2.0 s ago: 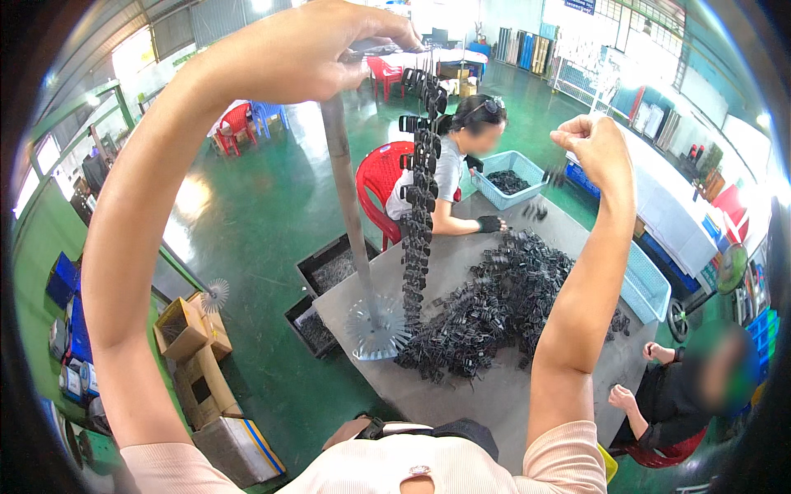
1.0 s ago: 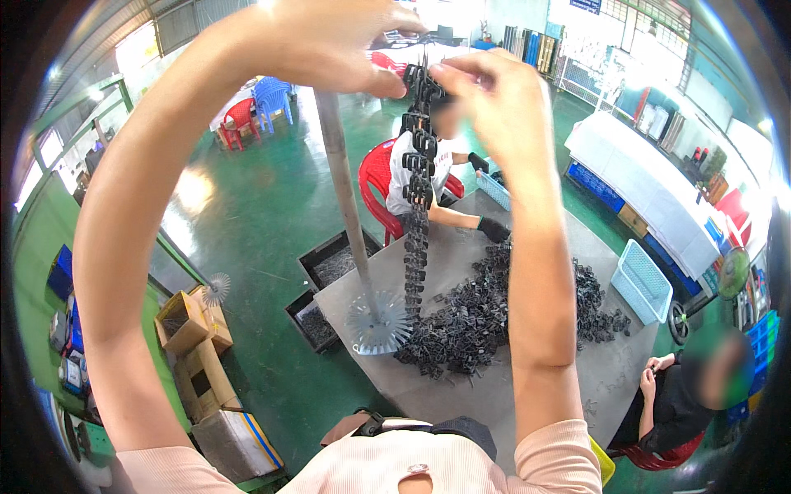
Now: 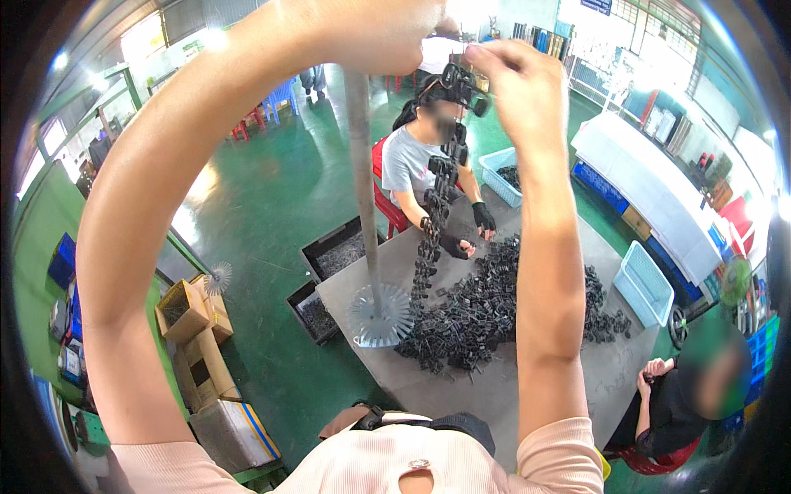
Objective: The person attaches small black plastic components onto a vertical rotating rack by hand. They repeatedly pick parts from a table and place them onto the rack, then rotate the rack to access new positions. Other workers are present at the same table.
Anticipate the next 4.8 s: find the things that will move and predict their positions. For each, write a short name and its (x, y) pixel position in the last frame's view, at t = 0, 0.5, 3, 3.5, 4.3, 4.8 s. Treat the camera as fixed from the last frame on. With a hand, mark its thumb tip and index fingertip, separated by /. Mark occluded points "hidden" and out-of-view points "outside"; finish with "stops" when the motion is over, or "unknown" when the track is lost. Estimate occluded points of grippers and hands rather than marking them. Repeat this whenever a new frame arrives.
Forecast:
metal rack with spoked discs: (365, 198) (353, 190) hidden (287, 217) (228, 158) (225, 162)
metal rack with spoked discs: (183, 247) (183, 247) (183, 247) (183, 247) (183, 247) (152, 204)
left hand: (401, 50)/(432, 45) (413, 64)/(417, 21) unknown
right hand: (476, 55)/(480, 52) (454, 56)/(467, 51) (451, 162)/(460, 141) (221, 121)/(233, 134) (196, 129)/(203, 136) (198, 141)/(204, 148)

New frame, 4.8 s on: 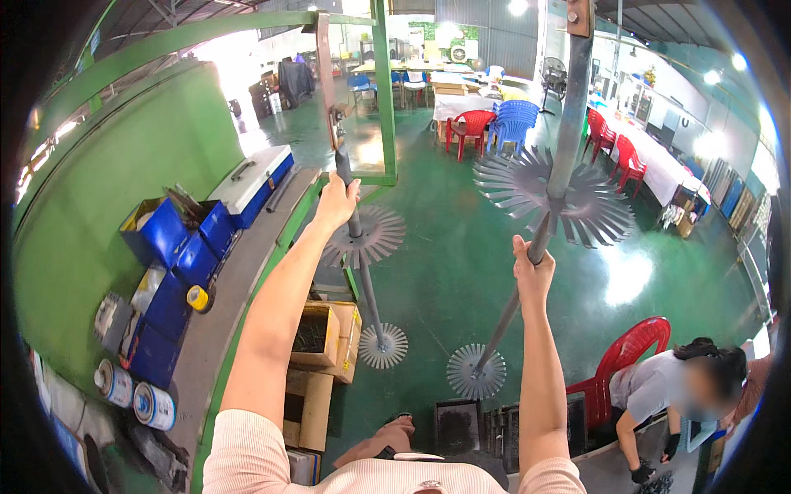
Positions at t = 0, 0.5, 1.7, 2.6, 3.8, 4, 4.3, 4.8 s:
metal rack with spoked discs: (523, 284) (504, 269) (386, 286) (384, 314) stops
metal rack with spoked discs: (365, 269) (381, 207) (388, 255) stops
pile of black plastic clips: (655, 484) (655, 484) (655, 484) (655, 484) outside outside outside outside
left hand: (358, 181)/(344, 181) (382, 141)/(371, 141) (364, 173)/(360, 165) (477, 282)/(481, 251) outside outside outside (625, 486)/(629, 478)
right hand: (516, 237)/(519, 257) (492, 245)/(495, 250) (376, 300)/(379, 291) outside outside outside outside outside

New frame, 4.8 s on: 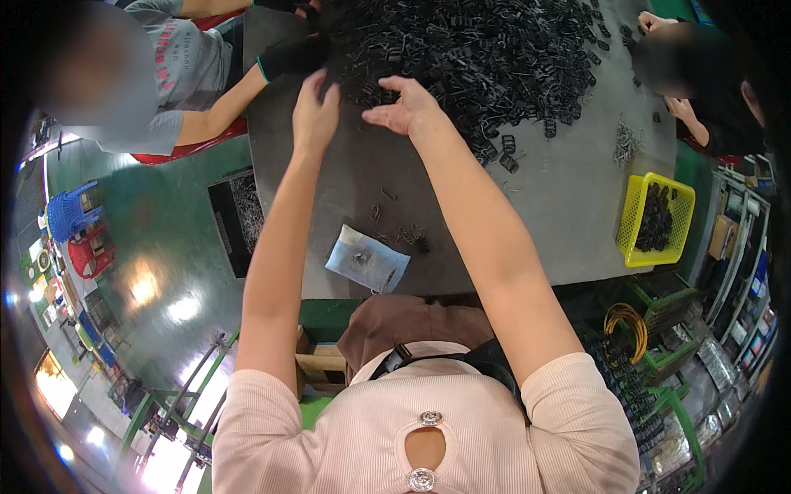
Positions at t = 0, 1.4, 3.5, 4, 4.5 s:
metal rack loaded with black clips: (630, 395) (622, 414) hidden hidden outside
left hand: (336, 89)/(325, 74) (580, 338)/(583, 334) (377, 283)/(374, 276) (402, 343)/(406, 340) outside
right hand: (382, 83)/(385, 96) (658, 469)/(658, 465) unknown

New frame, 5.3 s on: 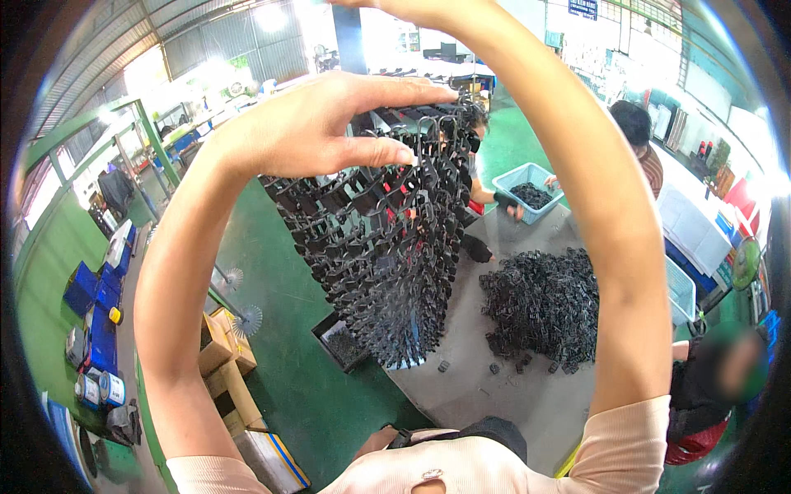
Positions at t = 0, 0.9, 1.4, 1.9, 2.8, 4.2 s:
metal rack loaded with black clips: (381, 228) (392, 229) (392, 231) (394, 234) (400, 224) (376, 235)
left hand: (393, 166)/(432, 100) (403, 145)/(437, 109) (402, 174)/(433, 103) (431, 136)/(449, 103) (426, 119)/(452, 93) (366, 116)/(421, 90)
right hand: outside (479, 146)/(478, 143) (500, 158)/(505, 146) (468, 136)/(466, 128) (448, 119)/(452, 111) (551, 171)/(555, 167)

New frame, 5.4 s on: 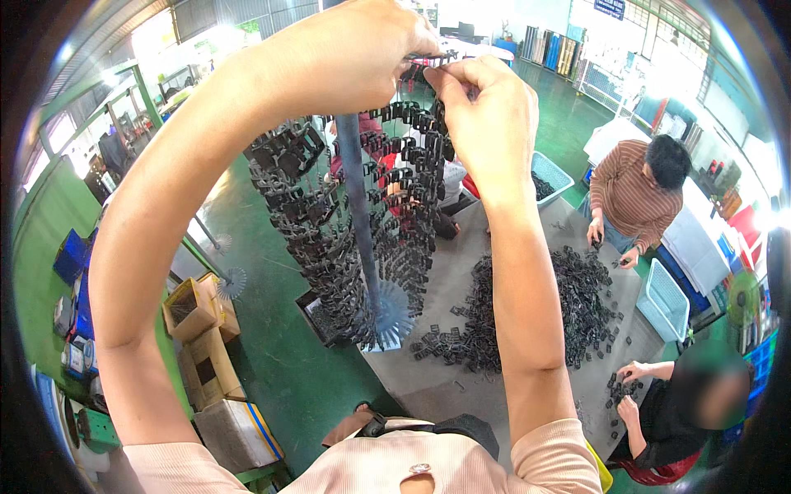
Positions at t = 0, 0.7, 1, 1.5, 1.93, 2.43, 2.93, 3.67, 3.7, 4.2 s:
metal rack loaded with black clips: (358, 210) (354, 214) (341, 217) (338, 219) (345, 214) stops
left hand: (392, 65)/(430, 48) (386, 69)/(430, 50) (387, 87)/(438, 42) (371, 63)/(405, 41) (374, 64)/(413, 43) (379, 77)/(418, 38) (375, 62)/(425, 45) (397, 67)/(418, 55) (398, 67)/(421, 53) (408, 78)/(438, 51)
right hand: (435, 80)/(443, 75) (560, 144)/(565, 140) (455, 92)/(468, 87) (543, 122)/(543, 122) (419, 81)/(432, 73) (517, 115)/(522, 108) (522, 98)/(521, 99) (473, 81)/(476, 79) (493, 87)/(494, 86) (453, 86)/(461, 79)

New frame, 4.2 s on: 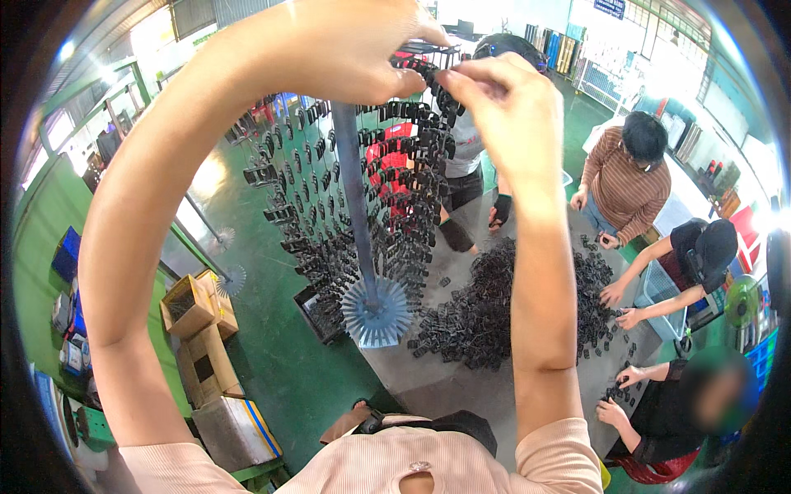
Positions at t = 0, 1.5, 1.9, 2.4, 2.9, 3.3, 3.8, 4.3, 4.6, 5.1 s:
metal rack loaded with black clips: (356, 207) (347, 209) (346, 204) (339, 206) (346, 204) (341, 207) (350, 205) (353, 210) (350, 210) (345, 211)
left hand: (419, 70)/(448, 45) (388, 55)/(431, 34) (406, 67)/(441, 47) (351, 62)/(404, 29) (370, 60)/(419, 45) (356, 57)/(411, 28) (392, 68)/(423, 58) (373, 79)/(436, 40) (402, 84)/(423, 57) (370, 74)/(411, 35)
right hand: (462, 81)/(469, 74) (562, 122)/(562, 123) (437, 74)/(447, 64) (540, 110)/(546, 108) (432, 63)/(440, 53) (554, 128)/(552, 128) (450, 63)/(458, 54) (515, 94)/(521, 84) (442, 61)/(451, 55) (514, 95)/(523, 88)

